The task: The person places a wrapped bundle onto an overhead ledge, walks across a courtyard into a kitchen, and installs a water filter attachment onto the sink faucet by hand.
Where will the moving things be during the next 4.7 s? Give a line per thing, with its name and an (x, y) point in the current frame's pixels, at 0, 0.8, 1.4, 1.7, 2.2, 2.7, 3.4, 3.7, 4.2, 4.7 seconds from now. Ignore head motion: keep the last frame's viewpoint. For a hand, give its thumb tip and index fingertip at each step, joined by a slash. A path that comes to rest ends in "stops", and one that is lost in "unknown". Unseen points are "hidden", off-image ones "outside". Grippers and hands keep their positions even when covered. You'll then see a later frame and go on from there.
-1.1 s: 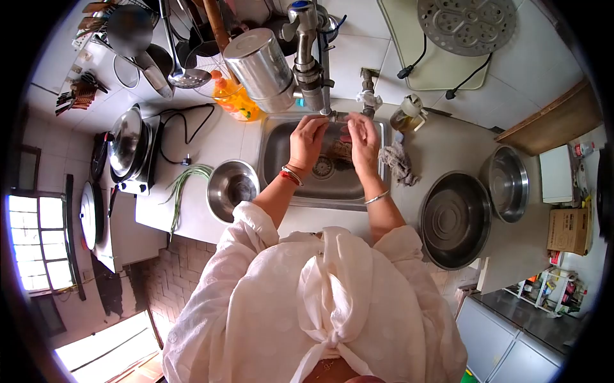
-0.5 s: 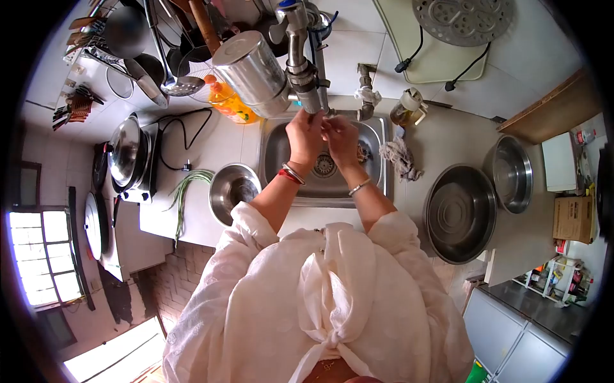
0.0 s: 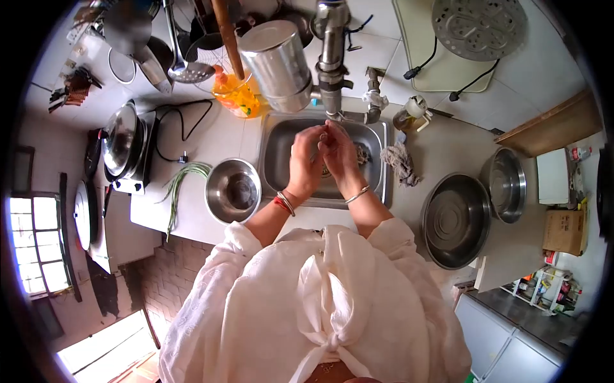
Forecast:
small metal faucet fitting: (323, 137) (330, 116) hidden hidden hidden (332, 122) (337, 114) (335, 113) hidden hidden
left hand: (322, 143)/(322, 127) (324, 117)/(331, 120) (337, 113)/(343, 112) (330, 119)/(338, 119) (316, 117)/(321, 123) (326, 110)/(333, 111) (333, 109)/(338, 109) (330, 109)/(335, 110) (330, 110)/(333, 112) (324, 116)/(321, 116)
right hand: (334, 125)/(330, 125) (340, 117)/(341, 120) (323, 125)/(319, 129) (325, 116)/(315, 126) (325, 123)/(318, 121) (332, 134)/(332, 133) (334, 121)/(330, 123) (335, 121)/(335, 123) (326, 130)/(327, 122) (336, 110)/(329, 114)

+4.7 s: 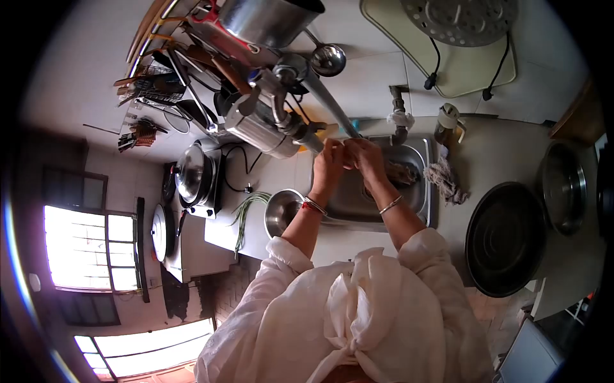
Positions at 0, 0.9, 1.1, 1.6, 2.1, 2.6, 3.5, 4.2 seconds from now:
left hand: (343, 147)/(341, 148) (279, 97)/(291, 100) (269, 80)/(277, 78) (270, 77)/(277, 74) (262, 84)/(275, 76) (261, 85)/(271, 79) (272, 83)/(287, 77) (277, 81)/(293, 76)
right hand: (349, 142)/(345, 146) (345, 80)/(346, 82) (336, 65)/(334, 61) (333, 78)/(337, 77) (328, 81)/(332, 80) (332, 77)/(335, 78) (316, 99)/(316, 102) (302, 102)/(312, 92)

